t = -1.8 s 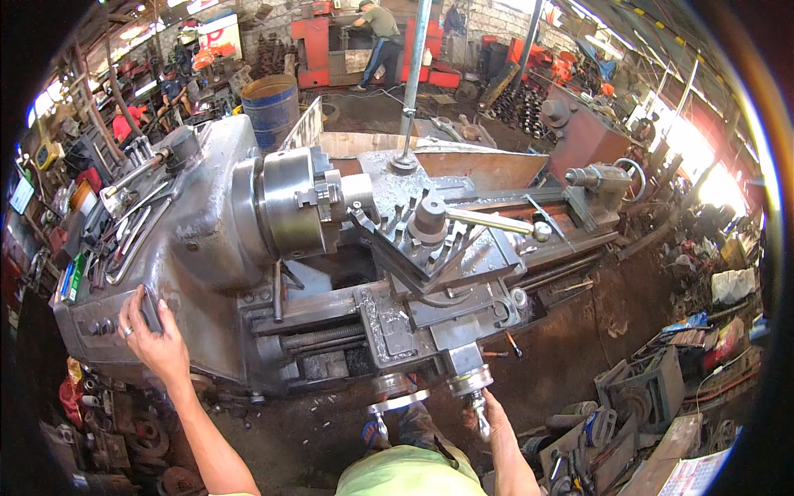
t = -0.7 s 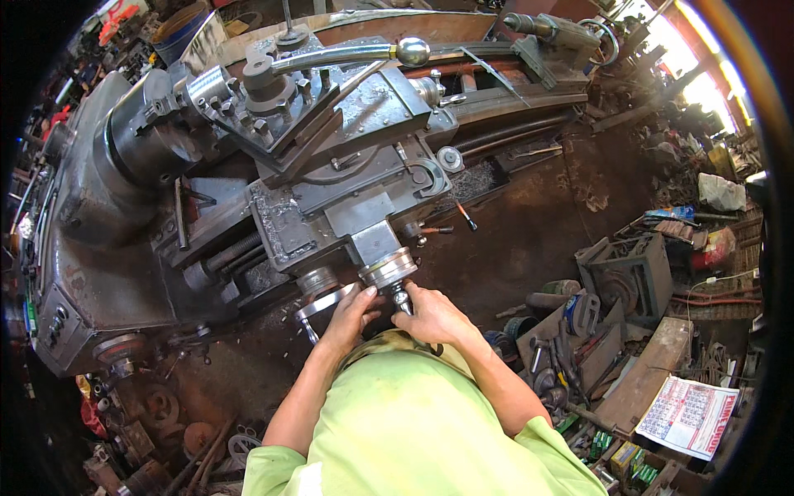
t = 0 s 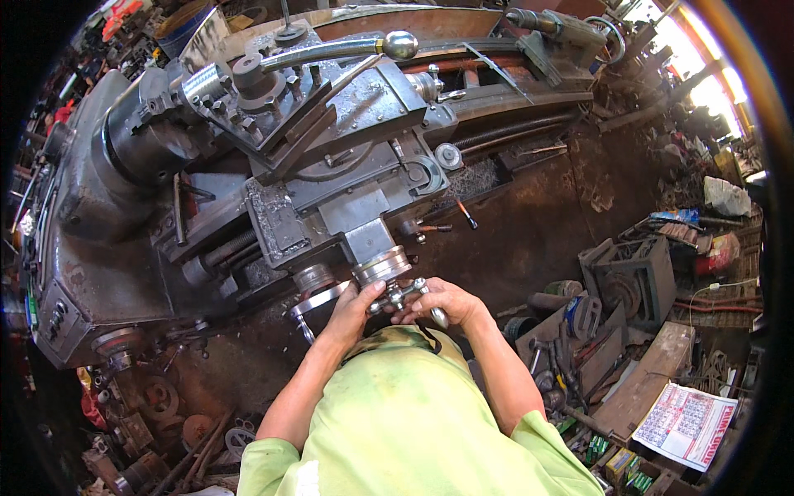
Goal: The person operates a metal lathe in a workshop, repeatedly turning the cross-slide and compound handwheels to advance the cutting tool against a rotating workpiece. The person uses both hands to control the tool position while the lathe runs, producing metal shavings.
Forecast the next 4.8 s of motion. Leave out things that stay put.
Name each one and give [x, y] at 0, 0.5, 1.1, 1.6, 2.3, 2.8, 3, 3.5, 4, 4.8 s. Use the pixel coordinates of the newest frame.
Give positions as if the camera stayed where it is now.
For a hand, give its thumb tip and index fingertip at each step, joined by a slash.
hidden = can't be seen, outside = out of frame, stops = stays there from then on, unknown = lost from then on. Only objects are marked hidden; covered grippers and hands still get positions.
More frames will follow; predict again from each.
orange lever with black tip: [466, 215] [466, 215] [466, 215] [466, 215] [466, 215] [471, 164] [473, 166] [477, 182] hidden hidden
left hand: [380, 282]/[388, 274] [386, 279]/[383, 271] [394, 277]/[378, 274] [395, 277]/[378, 274] [316, 348]/[314, 347] [297, 357]/[294, 357] [286, 350]/[285, 348] [235, 346]/[235, 339] [87, 301]/[74, 294] [72, 281]/[54, 277]
right hand: [417, 307]/[394, 298] [423, 304]/[391, 291] [423, 302]/[390, 291] [423, 299]/[388, 291] [459, 237]/[467, 230] [462, 167]/[467, 168] [464, 171]/[469, 169] [471, 187]/[475, 176] [466, 243]/[469, 235] [396, 287]/[421, 256]

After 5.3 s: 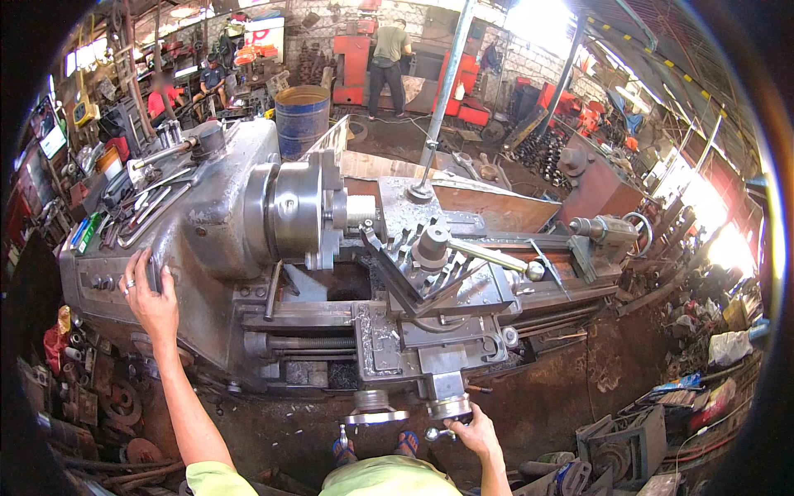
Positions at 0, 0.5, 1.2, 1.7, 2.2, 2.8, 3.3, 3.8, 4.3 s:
right hand: [446, 423]/[468, 405] [447, 422]/[468, 406] [450, 422]/[470, 405] [460, 427]/[472, 421] [463, 425]/[469, 426] [464, 426]/[476, 427] [477, 433]/[484, 432] [442, 438]/[444, 441] [507, 355]/[509, 354]

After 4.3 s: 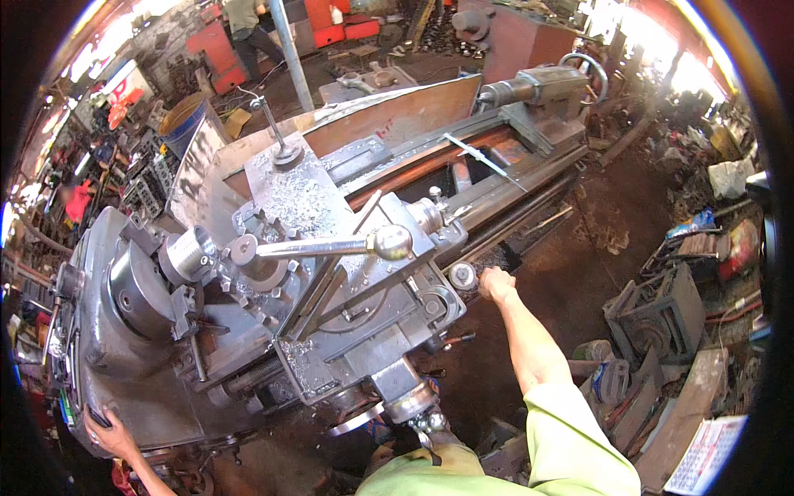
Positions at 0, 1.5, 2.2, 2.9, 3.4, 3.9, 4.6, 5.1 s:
orange lever with black tip: [488, 273] [486, 317] stops
small compound slide crank: [444, 208] [468, 194] hidden hidden hidden hidden hidden hidden
right hand: [484, 279]/[487, 275] [444, 184]/[450, 185] [475, 250]/[474, 248] [433, 432]/[437, 418] [439, 410]/[437, 413] [458, 410]/[460, 411] [435, 417]/[455, 396] [434, 416]/[456, 397]

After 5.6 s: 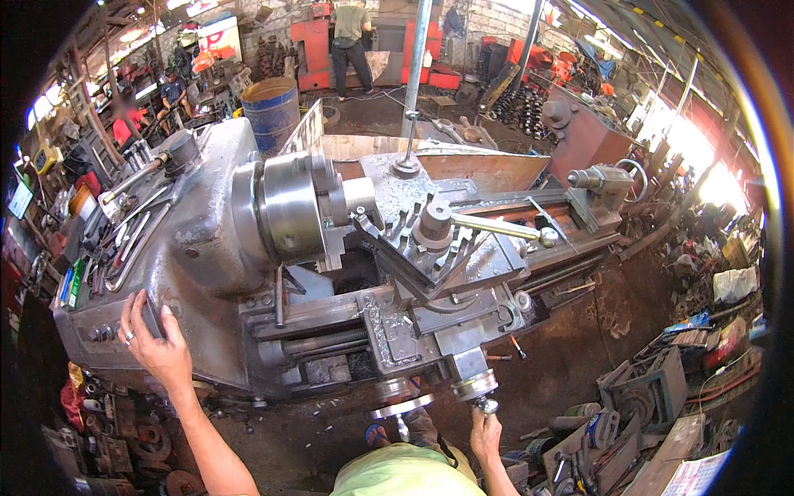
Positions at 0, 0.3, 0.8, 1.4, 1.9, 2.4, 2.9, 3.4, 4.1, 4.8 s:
left hand: [159, 310]/[141, 292] [159, 311]/[140, 294] [151, 299]/[134, 286] [149, 306]/[132, 290] [155, 308]/[136, 290] [153, 308]/[133, 293] [300, 358]/[292, 342] [453, 402]/[454, 394] [466, 395]/[457, 388] [473, 393]/[455, 385]
right hand: [474, 410]/[479, 408] [488, 417]/[487, 419] [546, 324]/[538, 334] [515, 226]/[516, 234] [522, 232]/[520, 239] [541, 309]/[537, 308] [495, 410]/[488, 403] [482, 418]/[471, 412] [492, 415]/[461, 406] [490, 414]/[460, 405]

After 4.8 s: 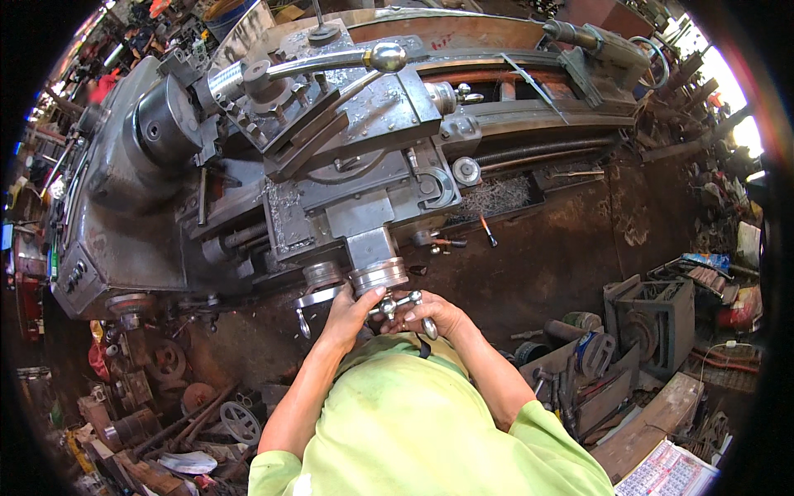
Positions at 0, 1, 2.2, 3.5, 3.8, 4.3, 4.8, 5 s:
chrome cross-slide ball crank with dial: [388, 305] [392, 307] [392, 307] [396, 306] [396, 305] [400, 304] [404, 302] [408, 300]
orange lever with black tip: [489, 232] [498, 178] hidden hidden hidden hidden hidden hidden
left hand: [380, 289]/[374, 275] [309, 397]/[304, 401] [90, 255]/[73, 250] [94, 245]/[77, 240] stops
right hand: [410, 318]/[381, 300] [489, 181]/[493, 185] [437, 286]/[445, 274] [398, 295]/[427, 275] [398, 295]/[427, 275] [403, 294]/[432, 273] [404, 291]/[431, 275] [408, 290]/[434, 271]

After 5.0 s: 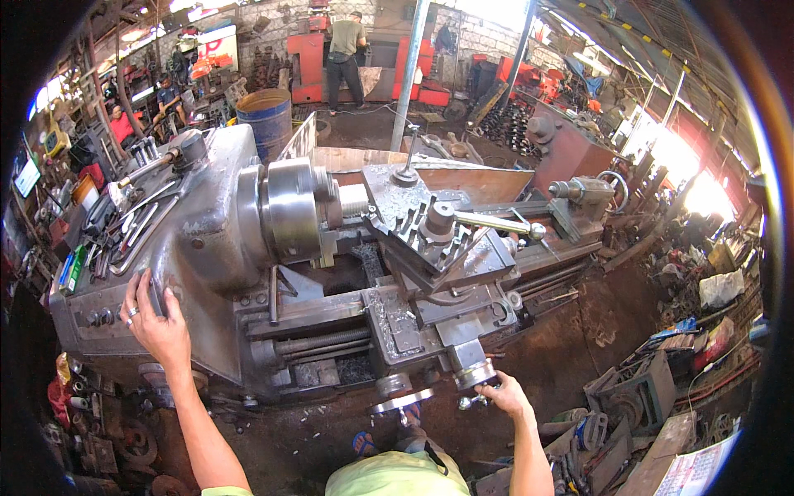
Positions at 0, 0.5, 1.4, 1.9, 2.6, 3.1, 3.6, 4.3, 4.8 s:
left hand: [162, 293]/[146, 272] [161, 293]/[145, 271] [155, 296]/[141, 273] [155, 296]/[140, 275] [152, 290]/[135, 272] [151, 281]/[131, 268] [134, 276]/[115, 266] [150, 285]/[127, 269] [137, 281]/[115, 265]
right hand: [477, 390]/[489, 376] [479, 387]/[492, 373] [486, 394]/[495, 396] [496, 399]/[499, 395] [459, 415]/[460, 417] [483, 393]/[480, 398] [505, 349]/[512, 347] [511, 347]/[513, 347] [520, 307]/[522, 314]

